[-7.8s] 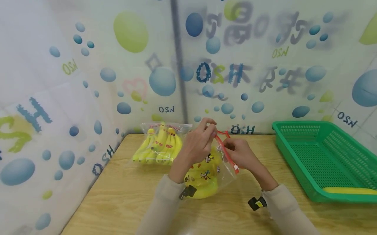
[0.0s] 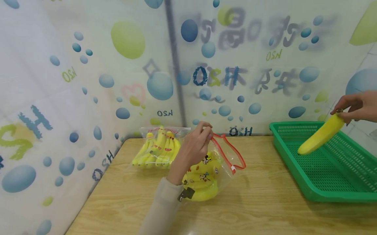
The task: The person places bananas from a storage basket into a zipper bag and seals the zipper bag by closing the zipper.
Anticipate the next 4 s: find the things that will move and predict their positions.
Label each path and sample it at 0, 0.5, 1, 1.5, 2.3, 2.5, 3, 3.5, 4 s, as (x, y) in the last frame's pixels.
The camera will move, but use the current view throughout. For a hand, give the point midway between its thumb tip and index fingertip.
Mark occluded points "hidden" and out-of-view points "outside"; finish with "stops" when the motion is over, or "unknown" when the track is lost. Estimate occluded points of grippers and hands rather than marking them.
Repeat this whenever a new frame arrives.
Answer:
yellow banana: (322, 136) (291, 132) (254, 137) (233, 146) (212, 159) (210, 161) (206, 165) stops
right hand: (333, 115) (300, 111) (266, 119) (245, 130) (226, 145) (224, 148) (220, 151) (221, 154) (222, 156)

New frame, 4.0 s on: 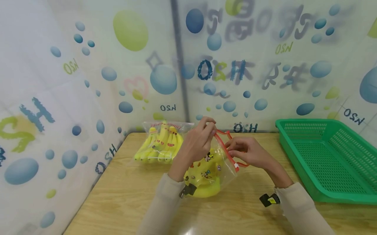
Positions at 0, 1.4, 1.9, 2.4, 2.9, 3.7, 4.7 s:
Mickey-print zipper bag with red zipper: (210, 165) (208, 166) (209, 162) (220, 157) (227, 158) (227, 159) (231, 161)
left hand: (212, 132) (211, 130) (205, 126) (208, 126) (218, 139) (249, 131) (245, 130)
right hand: (226, 153) (235, 171) (235, 155) (248, 126) (256, 124) (254, 128) (257, 130)

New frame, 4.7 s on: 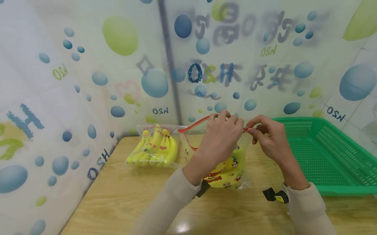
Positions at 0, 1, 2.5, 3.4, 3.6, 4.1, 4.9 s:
left hand: (233, 129) (236, 130) (231, 131) (225, 128) (223, 127) (227, 128) (222, 129)
right hand: (244, 129) (242, 131) (237, 131) (242, 130) (240, 129) (233, 129) (233, 131)

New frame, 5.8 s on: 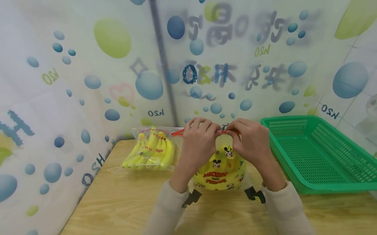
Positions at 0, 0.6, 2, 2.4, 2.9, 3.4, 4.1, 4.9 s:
left hand: (216, 131) (215, 131) (211, 130) (210, 129) (211, 131) (210, 131) (206, 131) (206, 132)
right hand: (224, 130) (222, 131) (218, 131) (218, 132) (216, 131) (218, 132) (215, 133) (214, 133)

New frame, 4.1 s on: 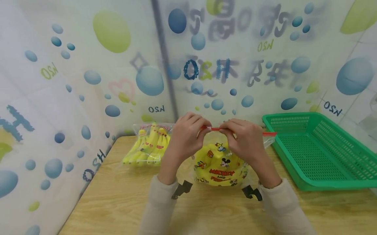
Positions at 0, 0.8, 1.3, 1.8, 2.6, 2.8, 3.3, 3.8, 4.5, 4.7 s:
left hand: (208, 128) (208, 129) (206, 129) (207, 131) (205, 130) (204, 131) (203, 130) (203, 130) (197, 125) (197, 125)
right hand: (217, 130) (215, 130) (214, 131) (212, 130) (208, 131) (209, 131) (209, 131) (209, 131) (231, 133) (231, 133)

